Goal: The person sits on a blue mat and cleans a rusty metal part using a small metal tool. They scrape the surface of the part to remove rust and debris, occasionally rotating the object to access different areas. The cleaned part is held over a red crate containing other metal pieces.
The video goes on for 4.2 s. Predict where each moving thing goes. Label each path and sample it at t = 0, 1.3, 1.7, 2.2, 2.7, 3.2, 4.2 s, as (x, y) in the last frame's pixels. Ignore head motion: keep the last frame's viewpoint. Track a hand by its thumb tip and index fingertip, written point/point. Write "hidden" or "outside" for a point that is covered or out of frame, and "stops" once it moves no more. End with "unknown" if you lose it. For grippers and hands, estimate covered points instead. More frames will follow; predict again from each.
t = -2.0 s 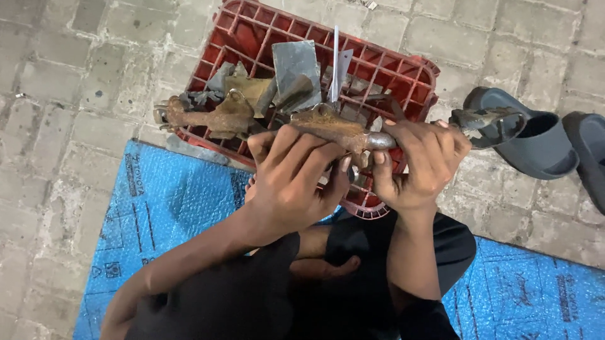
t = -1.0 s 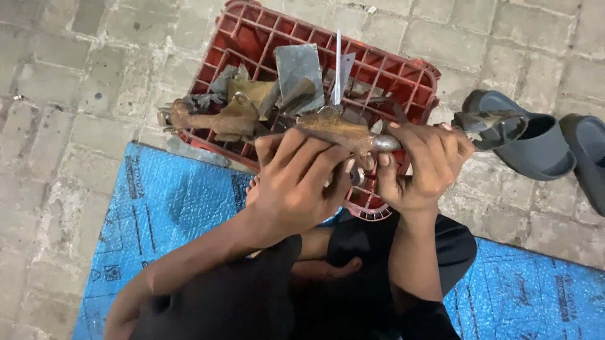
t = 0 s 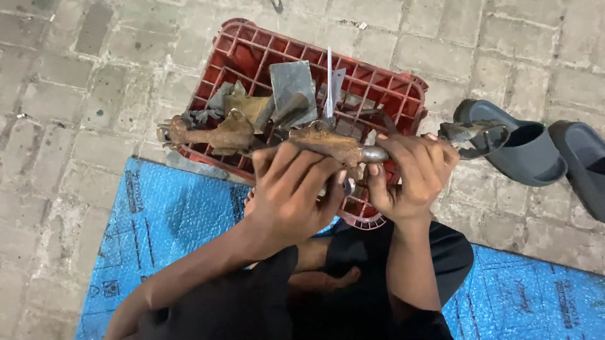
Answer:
left hand: (347, 168)/(342, 164) (348, 185)/(345, 180) (334, 163)/(335, 166) (341, 165)/(337, 164) (336, 166)/(335, 163) (341, 169)/(339, 164) (356, 176)/(352, 171)

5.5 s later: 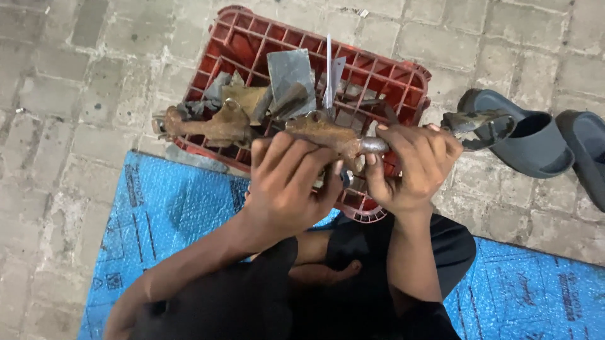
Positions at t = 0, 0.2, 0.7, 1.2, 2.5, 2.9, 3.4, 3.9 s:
left hand: (339, 157)/(336, 154) (353, 177)/(346, 169) (337, 163)/(337, 164) (350, 173)/(349, 168) (345, 172)/(343, 166) (347, 184)/(344, 179) (355, 180)/(353, 176) (339, 170)/(338, 166)

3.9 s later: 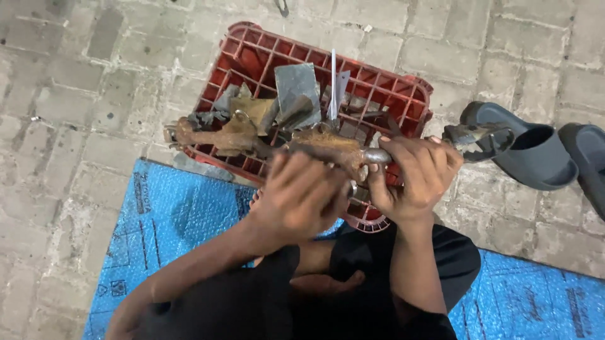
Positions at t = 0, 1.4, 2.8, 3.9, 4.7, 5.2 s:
left hand: (344, 180)/(343, 176) (358, 188)/(357, 195) (363, 182)/(355, 188) (352, 174)/(352, 172) (347, 180)/(350, 177) (351, 184)/(350, 184)

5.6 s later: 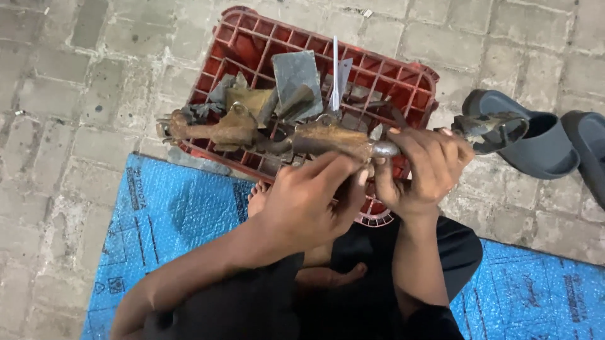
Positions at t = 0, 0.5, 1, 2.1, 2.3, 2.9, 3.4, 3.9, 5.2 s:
left hand: (364, 175)/(360, 176) (368, 175)/(360, 182) (372, 182)/(360, 194) (361, 173)/(355, 176) (360, 172)/(353, 184) (345, 186)/(333, 195) (351, 186)/(345, 194) (351, 180)/(346, 182) (346, 176)/(334, 189)

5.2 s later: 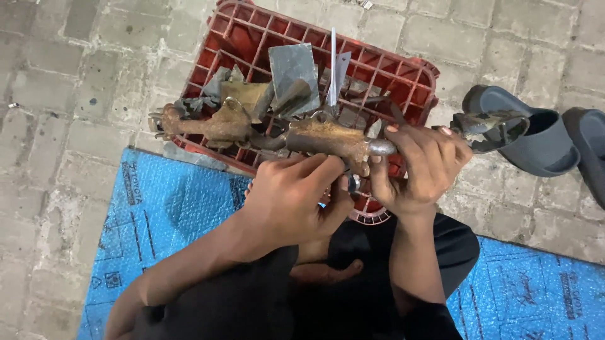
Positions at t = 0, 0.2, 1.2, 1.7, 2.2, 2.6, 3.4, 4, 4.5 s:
left hand: (343, 176)/(332, 189) (344, 173)/(340, 176) (338, 176)/(348, 181) (340, 177)/(345, 175) (336, 177)/(342, 175) (341, 175)/(339, 167) (340, 172)/(350, 168) (338, 179)/(348, 163) (345, 190)/(347, 176)

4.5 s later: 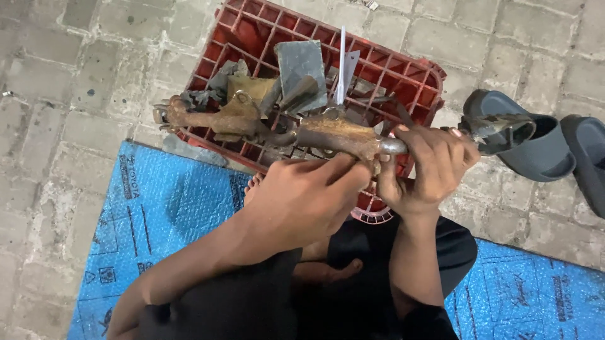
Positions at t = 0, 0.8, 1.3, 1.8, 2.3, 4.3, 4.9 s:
left hand: (352, 188)/(356, 174) (343, 194)/(359, 174) (344, 175)/(343, 158) (350, 200)/(359, 174) (350, 199)/(355, 186) unknown
right hand: (385, 147)/(397, 131) (382, 151)/(395, 132) (384, 150)/(397, 133) (383, 149)/(396, 133) (381, 150)/(396, 132) (361, 195)/(381, 190) (350, 165)/(385, 144)

